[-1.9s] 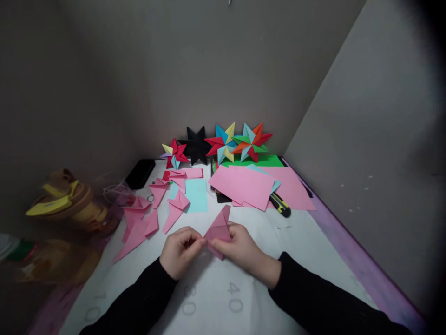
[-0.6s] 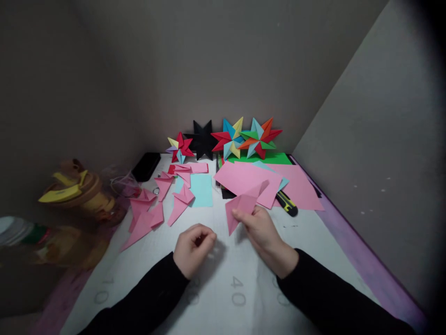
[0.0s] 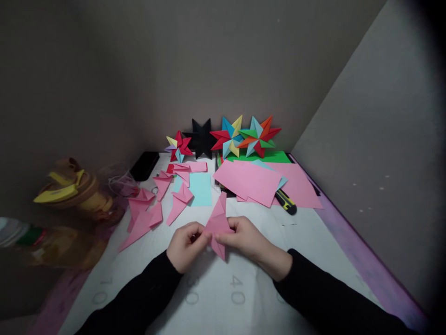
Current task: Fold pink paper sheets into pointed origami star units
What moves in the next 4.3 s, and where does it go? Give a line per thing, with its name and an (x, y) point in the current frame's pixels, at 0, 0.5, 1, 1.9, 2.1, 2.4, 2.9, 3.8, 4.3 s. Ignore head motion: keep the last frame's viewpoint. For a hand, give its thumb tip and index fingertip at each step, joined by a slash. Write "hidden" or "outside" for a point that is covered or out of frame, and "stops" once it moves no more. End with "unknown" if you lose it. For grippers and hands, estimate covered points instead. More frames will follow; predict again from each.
folded pink origami star unit: (218, 226) (212, 225) (214, 230) (200, 218) (199, 216) (195, 217) (201, 218) (224, 200) (200, 190)
left hand: (212, 233)/(207, 243) (212, 233)/(204, 246) (212, 236)/(199, 248) (204, 223)/(202, 233) (207, 227)/(207, 227) (202, 225)/(200, 229) (198, 218)/(196, 239) (181, 212)/(182, 214) (179, 216)/(186, 214)
right hand: (215, 237)/(218, 238) (217, 235)/(225, 239) (214, 238)/(215, 234) (235, 204)/(227, 205) (209, 235)/(210, 236) (214, 232)/(218, 242) (212, 232)/(215, 233) (230, 198)/(232, 203) (196, 176)/(199, 171)

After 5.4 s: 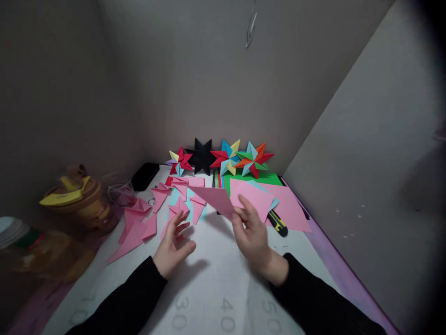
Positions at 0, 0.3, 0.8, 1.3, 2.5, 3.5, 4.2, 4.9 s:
pink square paper sheet: (217, 200) (212, 248) (215, 258) (221, 234) (221, 245) stops
left hand: (193, 237)/(185, 212) (202, 248)/(207, 238) (204, 252)/(211, 242) (187, 242)/(187, 212) (203, 248)/(194, 260) (202, 246)/(199, 254) (203, 247)/(196, 257) (202, 246)/(196, 257)
right hand: (235, 214)/(235, 195) (240, 243)/(232, 244) (235, 277)/(220, 259) (245, 246)/(237, 240) (240, 248)/(240, 263) (240, 242)/(238, 243) stops

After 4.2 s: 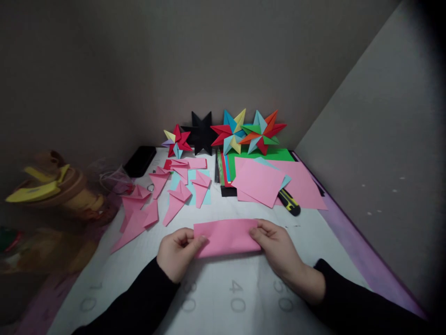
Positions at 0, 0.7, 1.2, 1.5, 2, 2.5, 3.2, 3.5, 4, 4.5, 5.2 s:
pink square paper sheet: (227, 237) (226, 237) (226, 237) (226, 237) (226, 238) (225, 240) (221, 241) (221, 244) (219, 241) (221, 240) (223, 243)
left hand: (206, 236)/(199, 246) (204, 235)/(199, 246) (206, 235)/(199, 245) (206, 235)/(198, 247) (204, 234)/(198, 244) (203, 236)/(191, 251) (198, 238)/(201, 237) (204, 240)/(219, 230) (216, 236)/(219, 234) (204, 249)/(220, 230) (203, 262)/(217, 240)
right hand: (248, 229)/(245, 230) (248, 227)/(242, 229) (249, 226)/(244, 231) (250, 226)/(246, 234) (249, 225)/(250, 237) (247, 226)/(252, 239) (245, 230)/(247, 232) (237, 234)/(225, 238) (229, 279)/(217, 263) (206, 284)/(197, 262) (257, 257)/(255, 250)

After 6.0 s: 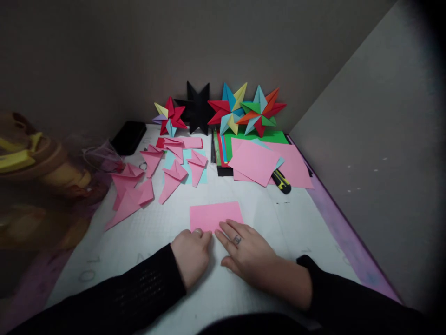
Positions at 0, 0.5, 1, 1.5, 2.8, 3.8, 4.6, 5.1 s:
pink square paper sheet: (215, 217) (216, 218) (214, 218) (215, 215) (214, 195) (211, 211) (216, 204) (210, 204)
left hand: (202, 246)/(208, 244) (178, 254)/(188, 238) (200, 234)/(205, 199) (198, 222)/(203, 189) (193, 204)/(188, 198) (194, 203)/(196, 193) (215, 245)/(218, 234) (211, 225)/(214, 225)
right hand: (220, 260)/(215, 232) (240, 252)/(241, 229) (225, 232)/(221, 198) (224, 231)/(220, 198) (243, 208)/(246, 199) (240, 210)/(225, 210) (239, 219)/(236, 227) (221, 207)/(224, 211)

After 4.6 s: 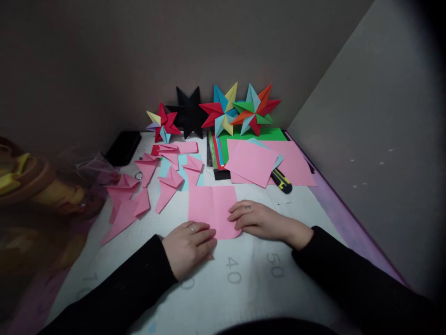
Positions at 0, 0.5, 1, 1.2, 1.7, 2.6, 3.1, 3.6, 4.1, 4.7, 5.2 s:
left hand: (214, 255)/(218, 243) (210, 233)/(213, 233) (207, 232)/(222, 225) (209, 233)/(222, 226) (211, 233)/(218, 231) (207, 234)/(218, 225) (207, 234)/(217, 224) (205, 235)/(218, 224) (210, 233)/(219, 225) stops
right hand: (238, 226)/(236, 234) (219, 214)/(223, 218) (219, 206)/(221, 210) (223, 206)/(226, 209) (233, 215)/(234, 219) (221, 203)/(224, 209) (221, 203)/(224, 208) (226, 219)/(218, 222) (230, 234)/(217, 236) (229, 242)/(222, 231) (233, 225)/(222, 218)

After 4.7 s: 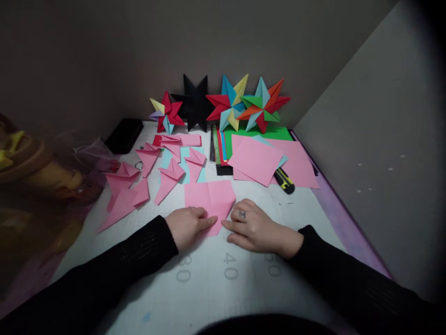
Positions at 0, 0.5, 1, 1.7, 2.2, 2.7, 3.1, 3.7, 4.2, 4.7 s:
pink square paper sheet: (210, 206) (210, 206) (213, 205) (224, 202) (223, 202) (226, 209) (228, 214) (216, 209) (202, 201) (201, 203)
left hand: (207, 226)/(217, 219) (207, 227)/(216, 219) (191, 205)/(192, 181) (216, 241)/(223, 222) (210, 209)/(213, 189) (211, 229)/(219, 212) (212, 231)/(216, 207) (209, 220)/(208, 190) (198, 219)/(204, 221) (202, 229)/(206, 230)
right hand: (228, 237)/(221, 226) (233, 220)/(222, 213) (230, 232)/(218, 224) (232, 238)/(220, 230) (225, 246)/(213, 225) (238, 268)/(219, 255) (248, 194)/(249, 200) (234, 265)/(215, 228) (228, 240)/(216, 217) (229, 249)/(213, 223)

